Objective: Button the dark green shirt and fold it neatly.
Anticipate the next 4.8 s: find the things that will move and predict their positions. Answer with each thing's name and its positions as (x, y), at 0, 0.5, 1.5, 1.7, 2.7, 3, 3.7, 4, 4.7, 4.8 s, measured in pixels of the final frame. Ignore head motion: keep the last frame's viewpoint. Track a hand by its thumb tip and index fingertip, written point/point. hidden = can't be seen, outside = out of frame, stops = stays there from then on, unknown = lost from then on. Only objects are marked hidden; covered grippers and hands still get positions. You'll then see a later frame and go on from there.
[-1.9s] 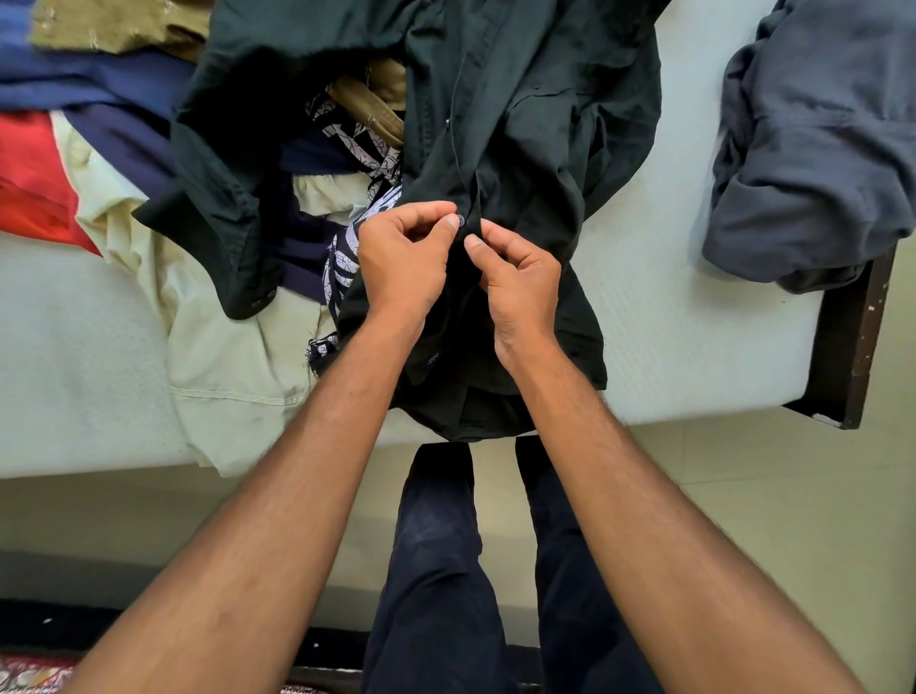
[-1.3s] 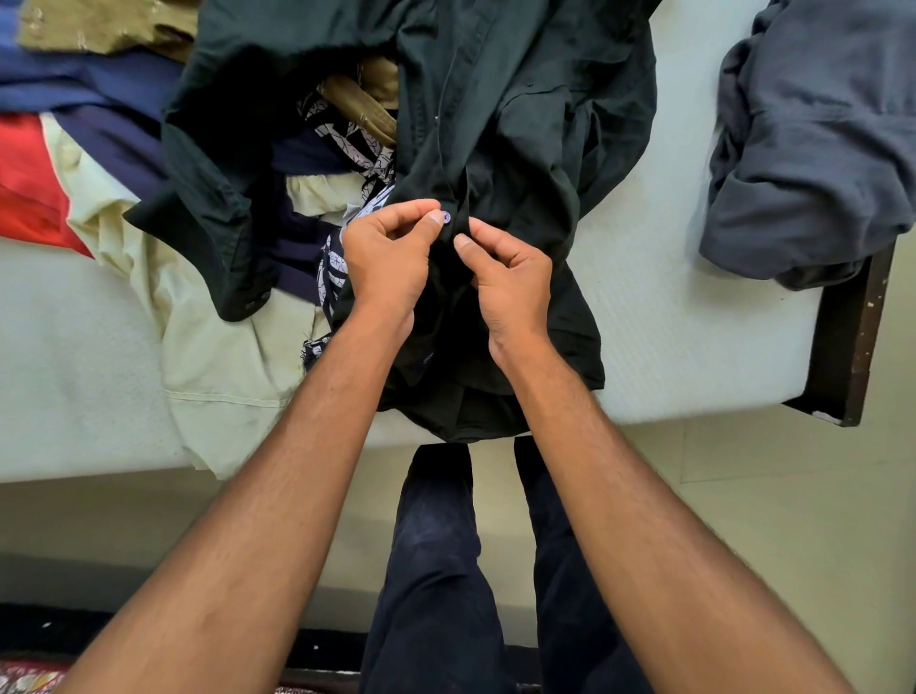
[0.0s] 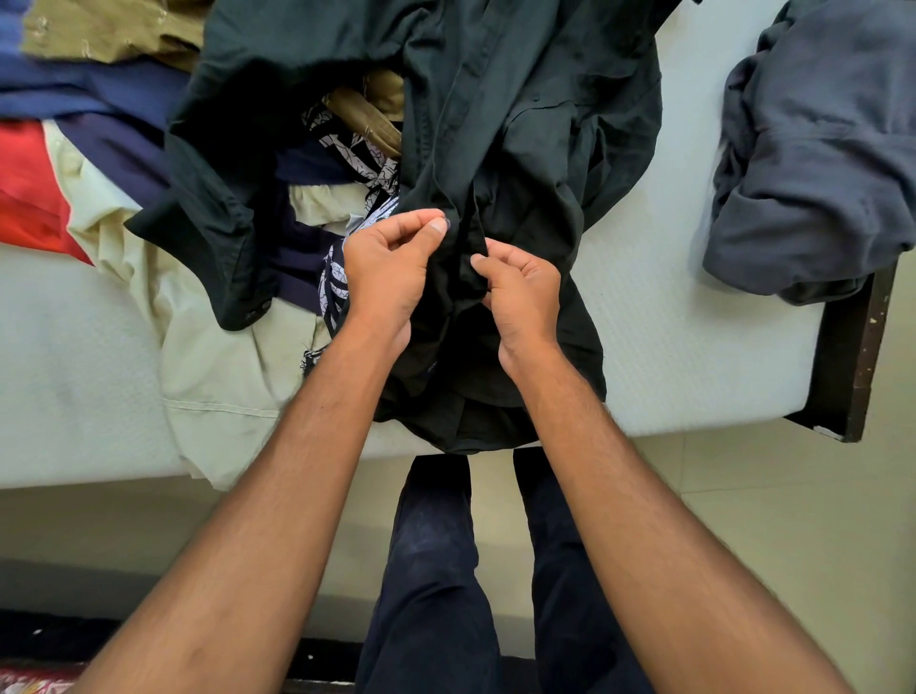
left hand: (442, 228)/(442, 220) (453, 235)/(453, 227) (456, 235)/(458, 228) (456, 231)/(458, 224) (461, 230)/(468, 226) (462, 226)/(462, 228) (439, 232)/(440, 231) (438, 234)/(449, 237) (436, 234)/(446, 233) (434, 231)/(442, 226)
right hand: (474, 262)/(475, 242) (472, 249)/(476, 240) (467, 252)/(475, 237) (467, 251)/(475, 235) (473, 246)/(477, 236) (466, 247)/(469, 234) (451, 245)/(454, 234) (453, 252)/(457, 243) (453, 243)/(453, 244) (455, 242)/(451, 242)

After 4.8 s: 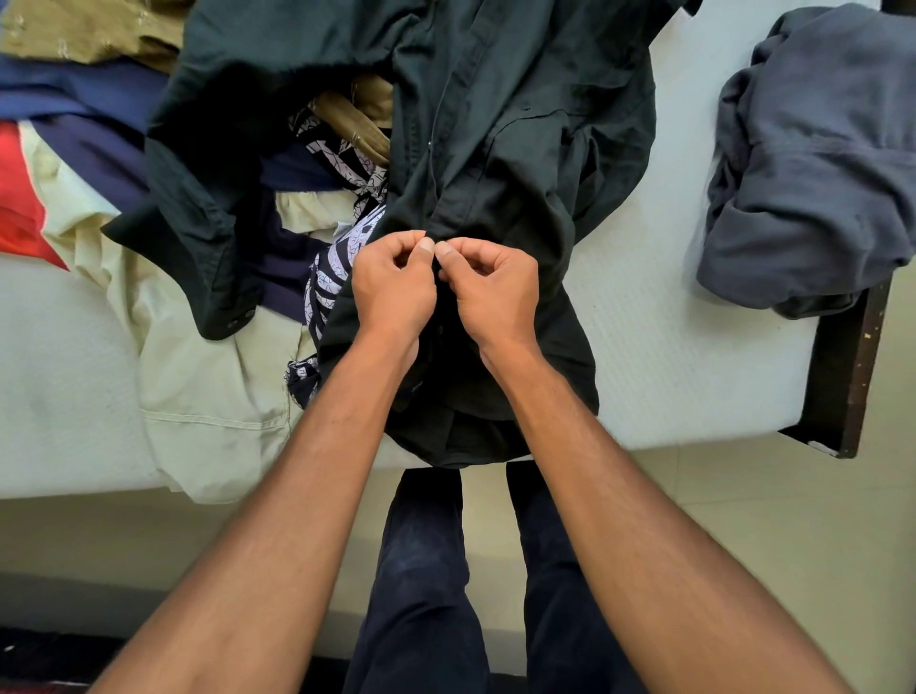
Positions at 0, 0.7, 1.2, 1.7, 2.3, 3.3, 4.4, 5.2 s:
left hand: (423, 240)/(431, 235) (437, 243)/(441, 254) (449, 236)/(450, 243) (452, 235)/(456, 241) (452, 241)/(456, 243) (434, 244)/(440, 242) (448, 244)/(452, 250) (438, 245)/(445, 247)
right hand: (444, 251)/(440, 252) (459, 259)/(455, 251) (473, 255)/(469, 247) (474, 251)/(466, 244) (470, 255)/(469, 251) (457, 259)/(451, 253) (459, 255)/(454, 251) (454, 252)/(447, 250)

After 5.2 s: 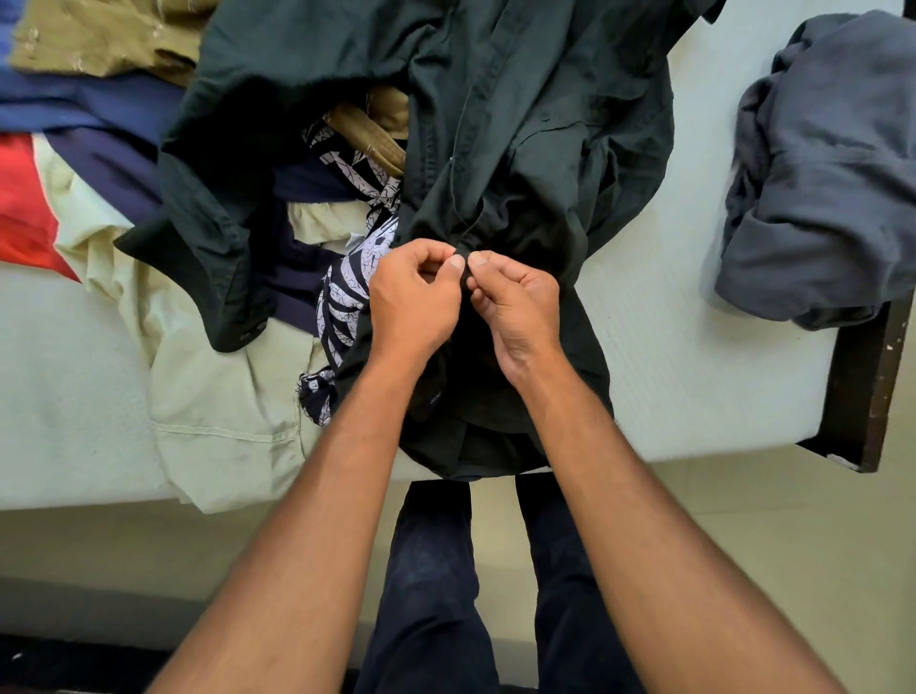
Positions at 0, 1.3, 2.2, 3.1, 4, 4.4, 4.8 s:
dark green button-up shirt: (465, 192) (497, 170) (525, 166) (525, 168) (528, 176) stops
left hand: (453, 258)/(462, 260) (488, 188)/(478, 184) (511, 165)/(517, 194) (520, 195)/(526, 186) (534, 196)/(536, 198) (526, 199)/(531, 200) (528, 210)/(531, 196)
right hand: (469, 265)/(463, 262) (490, 220)/(513, 200) (583, 180)/(590, 169) (538, 199)/(546, 189) (543, 228)/(528, 221) (539, 211)/(547, 197) (543, 221)/(544, 211)

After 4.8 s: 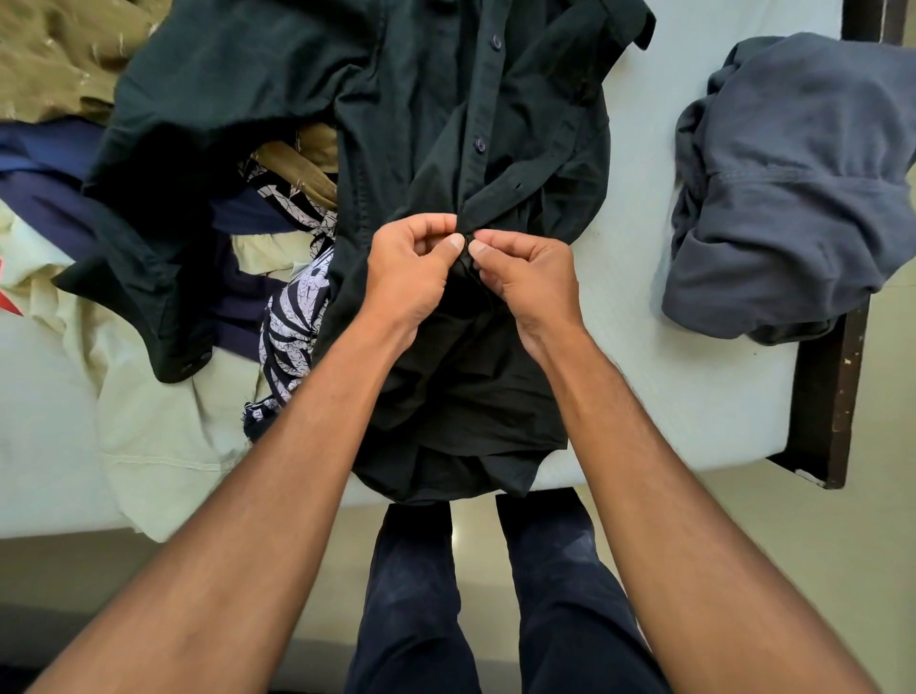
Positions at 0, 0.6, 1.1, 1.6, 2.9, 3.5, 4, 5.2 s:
dark green button-up shirt: (458, 208) (459, 211) (463, 212) (465, 214) (461, 214) (460, 210) (463, 210) (493, 198)
left hand: (458, 238)/(460, 225) (462, 245)/(461, 224) (465, 251)/(453, 222) (465, 247)/(482, 240) (459, 235)/(463, 234) (467, 227)/(457, 234) (458, 159)/(455, 166) (512, 138)/(513, 141)
right hand: (472, 249)/(475, 239) (477, 241)/(471, 260) (483, 255)/(479, 262) (487, 255)/(480, 248) (467, 255)/(465, 248) (470, 245)/(466, 240) (502, 243)/(493, 246) (517, 156)/(531, 152)

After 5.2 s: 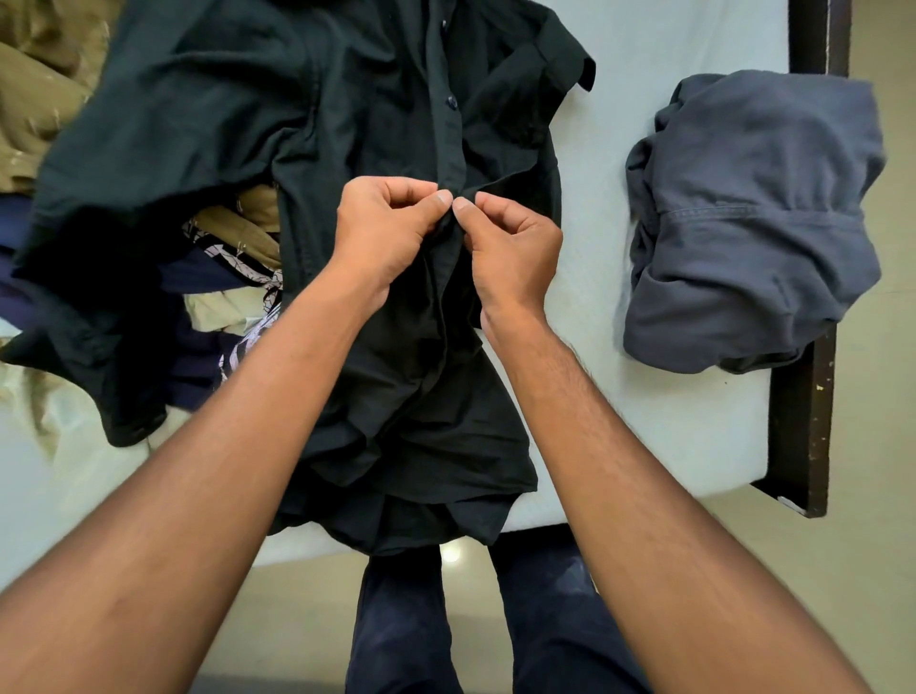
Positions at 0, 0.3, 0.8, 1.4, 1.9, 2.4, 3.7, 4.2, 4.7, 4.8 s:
dark green button-up shirt: (437, 250) (436, 251) (437, 252) (437, 260) (443, 271) (442, 272) (436, 266) stops
left hand: (449, 193)/(448, 198) (448, 191)/(447, 191) (446, 195)/(448, 199) (446, 209)/(445, 213) (445, 216)/(449, 221) (428, 223)/(435, 220) (441, 216)/(432, 210) (450, 209)/(446, 220) (440, 222)/(448, 233) (441, 226)/(445, 246)
right hand: (459, 208)/(474, 201) (461, 224)/(472, 201) (450, 221)/(462, 202) (452, 234)/(465, 218) (451, 245)/(465, 226) (449, 236)/(454, 229) (444, 230)/(442, 229) (449, 240)/(455, 233) (455, 239)/(451, 238) (458, 226)/(454, 230)

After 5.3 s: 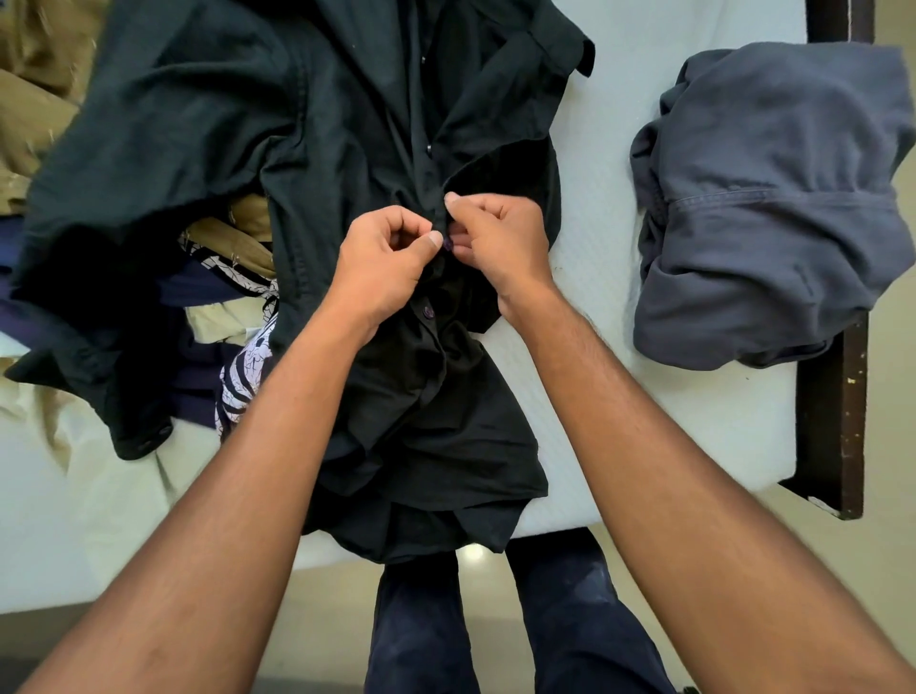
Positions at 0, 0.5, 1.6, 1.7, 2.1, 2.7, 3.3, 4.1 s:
dark green button-up shirt: (428, 275) (429, 275) (415, 250) (416, 253) (416, 252) (415, 254) (418, 256) (404, 254)
left hand: (436, 238)/(436, 243) (438, 245)/(418, 257) (443, 163)/(446, 183) (438, 164)/(442, 186) (441, 166)/(447, 181) (434, 176)/(440, 183) (438, 180)/(434, 178) (438, 187)/(436, 185)
right hand: (453, 204)/(444, 221) (460, 135)/(494, 195) (465, 180)/(467, 185) (478, 180)/(483, 183) (462, 176)/(460, 187) (451, 189)/(457, 179) (445, 200)/(457, 190) (442, 200)/(451, 183)

